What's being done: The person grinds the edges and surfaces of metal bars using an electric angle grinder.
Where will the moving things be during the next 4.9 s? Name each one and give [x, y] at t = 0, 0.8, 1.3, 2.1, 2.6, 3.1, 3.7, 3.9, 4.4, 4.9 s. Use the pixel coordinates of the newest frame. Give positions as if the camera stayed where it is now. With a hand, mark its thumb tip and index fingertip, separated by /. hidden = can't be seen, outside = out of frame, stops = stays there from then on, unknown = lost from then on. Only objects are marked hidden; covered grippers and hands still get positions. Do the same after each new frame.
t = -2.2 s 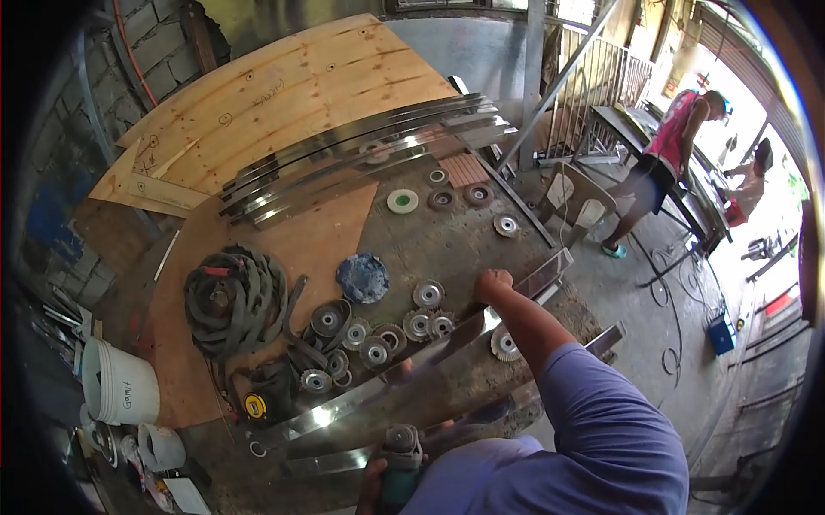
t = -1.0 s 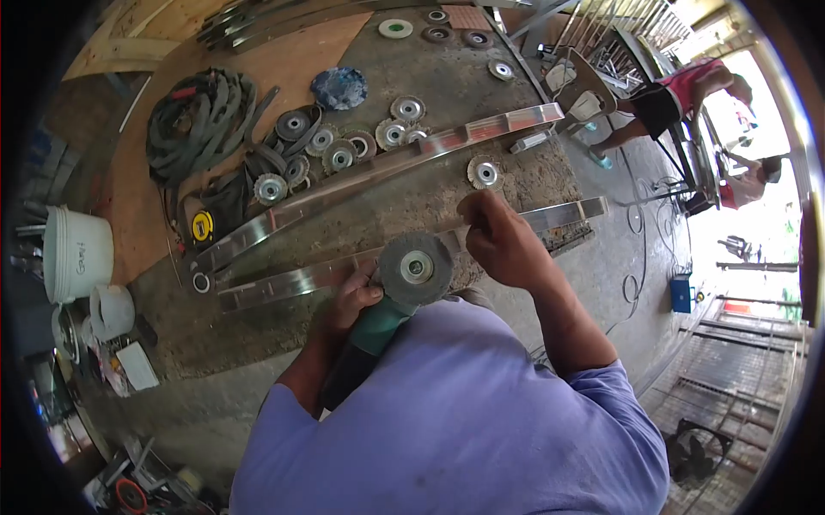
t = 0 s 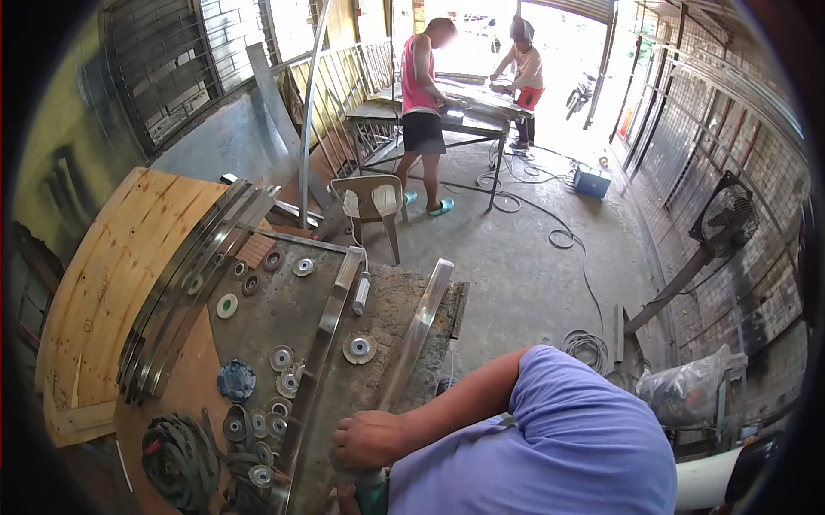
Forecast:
green angle grinder: [370, 492] [386, 501] [378, 503] [382, 502] [358, 454] [458, 397] [576, 310] [605, 284] [669, 223] [680, 245]
grey grinding disc: hidden [344, 461] [347, 464] [339, 418] [335, 388] [459, 333] [597, 247] [599, 226] [696, 180] [694, 198]
grinder power cord with plug: hidden hidden hidden hidden hidden hidden hidden hidden [569, 313] [626, 289]
left hand: [350, 473]/[356, 452] [365, 488]/[367, 482] [357, 485]/[356, 459] [364, 484]/[354, 459] [346, 430]/[315, 408] [461, 372]/[425, 336] [582, 280]/[555, 251] [634, 250]/[608, 223] [549, 358]/[541, 357] [616, 280]/[610, 273]
right hand: [361, 463]/[355, 455] [374, 479]/[374, 468] [370, 479]/[362, 464] [373, 482]/[330, 479] [332, 401]/[347, 373] [467, 326]/[458, 304] [588, 260]/[599, 223] [604, 253]/[577, 233] [691, 220]/[666, 200] [703, 243]/[669, 221]

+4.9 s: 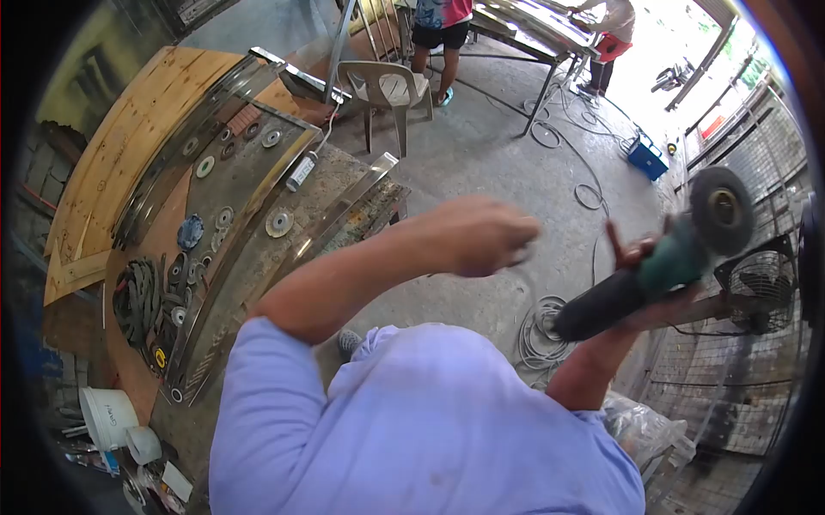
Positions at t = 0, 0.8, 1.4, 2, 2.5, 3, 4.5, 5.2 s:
green angle grinder: [664, 268] [700, 336] [691, 322] [596, 269] [535, 253] [494, 228] [437, 168] [414, 167]
grey grinding disc: [722, 210] [761, 296] [752, 285] [632, 213] [558, 201] [512, 176] [417, 153] [395, 166]
grinder power cord with plug: [528, 277] [522, 284] [486, 257] [380, 204] [320, 213] [317, 200] [335, 188] [335, 188]
left hand: [517, 255]/[515, 240] [492, 283]/[489, 271] [381, 244]/[371, 247] [270, 176]/[276, 189] [293, 165]/[293, 172] [292, 159]/[290, 163] [415, 181]/[444, 221] [404, 167]/[441, 187]
right hand: [703, 291]/[666, 220] [723, 366]/[706, 302] [716, 348]/[706, 281] [633, 270]/[596, 250] [564, 242]/[536, 240] [518, 211]/[495, 217] [420, 170]/[459, 151] [402, 173]/[429, 152]

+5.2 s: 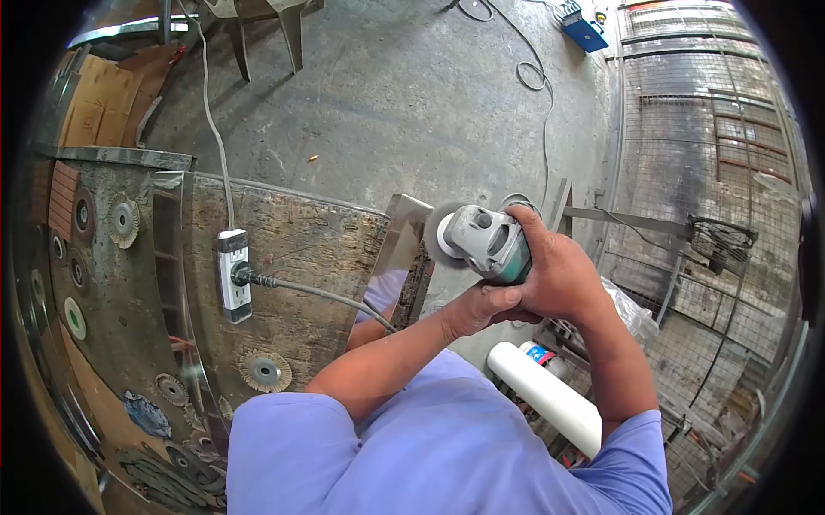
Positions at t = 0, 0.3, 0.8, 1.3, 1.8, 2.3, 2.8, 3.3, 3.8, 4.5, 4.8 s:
green angle grinder: [500, 252] [493, 243] [469, 226] [467, 220] [468, 215] [468, 217] [494, 237] [478, 228] [475, 228] [455, 211] [476, 223]
grey grinding disc: [443, 234] [437, 228] [412, 217] [408, 216] [407, 217] [409, 218] [436, 229] [425, 224] [422, 225] [405, 214] [425, 223]
left hand: [517, 294]/[542, 275] [510, 283]/[540, 266] [487, 267]/[532, 246] [483, 260]/[531, 242] [484, 257]/[533, 251] [486, 255]/[534, 252] [510, 278]/[546, 276] [488, 270]/[544, 256] [485, 268]/[548, 263] [466, 249]/[539, 252] [485, 258]/[546, 268]
right hand: [500, 288]/[515, 211] [498, 276]/[506, 205] [478, 258]/[488, 186] [475, 254]/[486, 180] [474, 249]/[485, 178] [474, 244]/[486, 180] [496, 271]/[511, 202] [483, 262]/[499, 185] [478, 262]/[496, 186] [472, 251]/[486, 174] [485, 260]/[503, 188]

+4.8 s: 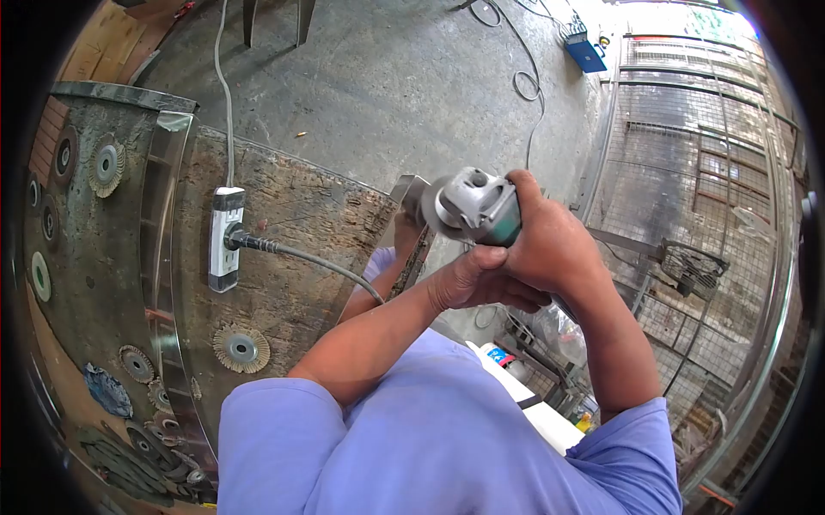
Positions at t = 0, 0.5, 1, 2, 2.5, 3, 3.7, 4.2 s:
green angle grinder: [489, 212] [481, 200] [483, 193] [491, 207] [499, 233] [476, 205] [497, 228] [479, 200]
grey grinding disc: [438, 206] [428, 197] [430, 194] [442, 205] [459, 229] [424, 197] [449, 228] [427, 201]
left hand: [500, 245]/[545, 264] [496, 235]/[544, 256] [494, 225]/[550, 249] [501, 236]/[550, 258] [518, 266]/[549, 286] [500, 241]/[541, 254] [514, 262]/[543, 278] [503, 235]/[544, 249]
right hand: [496, 249]/[517, 183] [494, 234]/[510, 171] [496, 230]/[511, 166] [494, 239]/[514, 177] [506, 267]/[524, 208] [489, 239]/[501, 173] [501, 267]/[519, 201] [485, 247]/[503, 169]

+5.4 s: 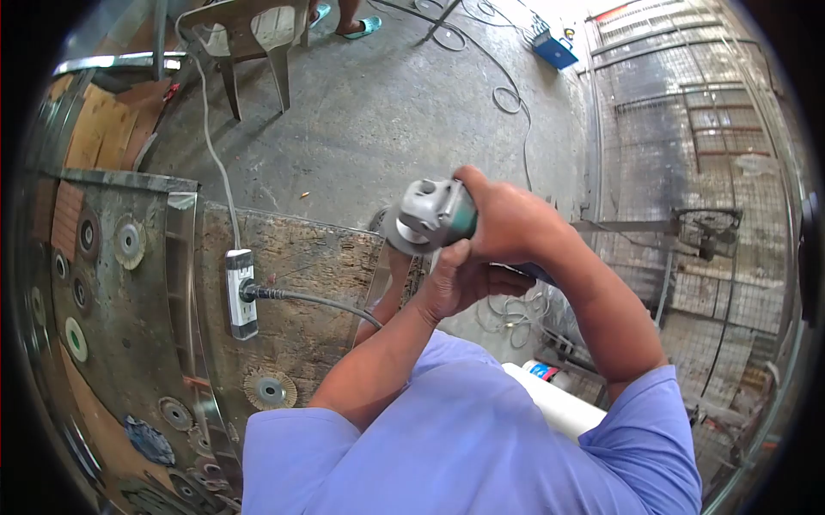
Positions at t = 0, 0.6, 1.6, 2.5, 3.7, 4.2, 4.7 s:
green angle grinder: [446, 215] [530, 280] [566, 330] [507, 254] [435, 233] [442, 232] [455, 238]
grey grinding disc: [401, 228] [500, 257] [573, 285] [472, 234] [395, 224] [396, 227] [410, 234]
shiny steel bar: [383, 286] [383, 286] [372, 328] [384, 293] stops
left hand: [456, 236]/[525, 245] [523, 321]/[519, 323] [411, 295]/[370, 270] [522, 284]/[532, 279] [464, 271]/[498, 232] [464, 269]/[501, 235] [479, 274]/[510, 244]
right hand: [459, 253]/[468, 183] [519, 303]/[546, 261] [582, 327]/[566, 305] [504, 279]/[526, 227] [467, 259]/[460, 197] [467, 259]/[463, 196] [479, 262]/[475, 203]

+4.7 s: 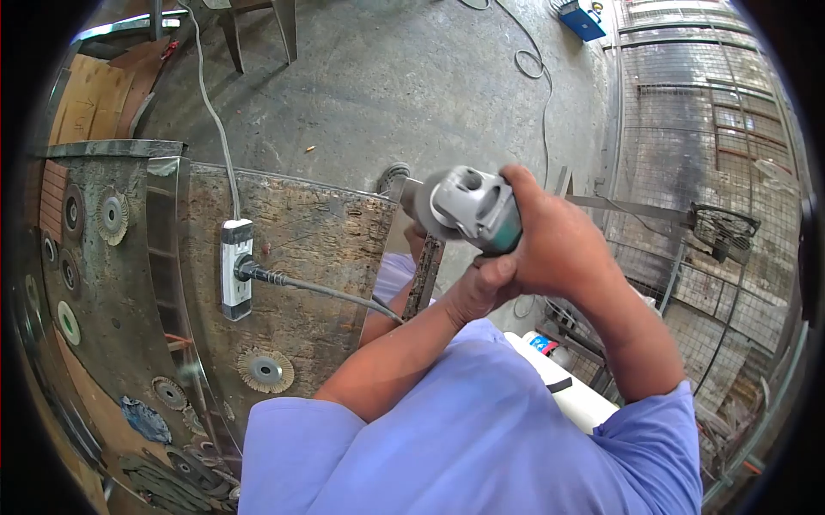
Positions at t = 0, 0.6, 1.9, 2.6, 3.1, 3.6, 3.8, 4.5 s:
green angle grinder: [483, 214] [490, 201] [474, 196] [487, 221] [485, 215] [514, 233] [553, 269] [563, 301]
grey grinding disc: [431, 205] [438, 195] [424, 196] [436, 214] [435, 210] [487, 228] [526, 235] [557, 258]
shiny steel bar: [396, 268] [396, 268] [396, 268] [396, 268] [396, 268] [396, 268] [396, 268] [384, 305]
left hand: [512, 263]/[542, 224] [508, 243]/[551, 228] [494, 245]/[545, 226] [511, 268]/[552, 241] [509, 261]/[548, 237] [536, 263]/[559, 268] [530, 312]/[523, 281] [420, 277]/[366, 241]
right hand: [510, 246]/[510, 176] [514, 237]/[519, 169] [497, 235]/[506, 162] [514, 255]/[517, 189] [508, 251]/[515, 182] [523, 263]/[540, 213] [539, 285]/[567, 240] [561, 304]/[571, 272]

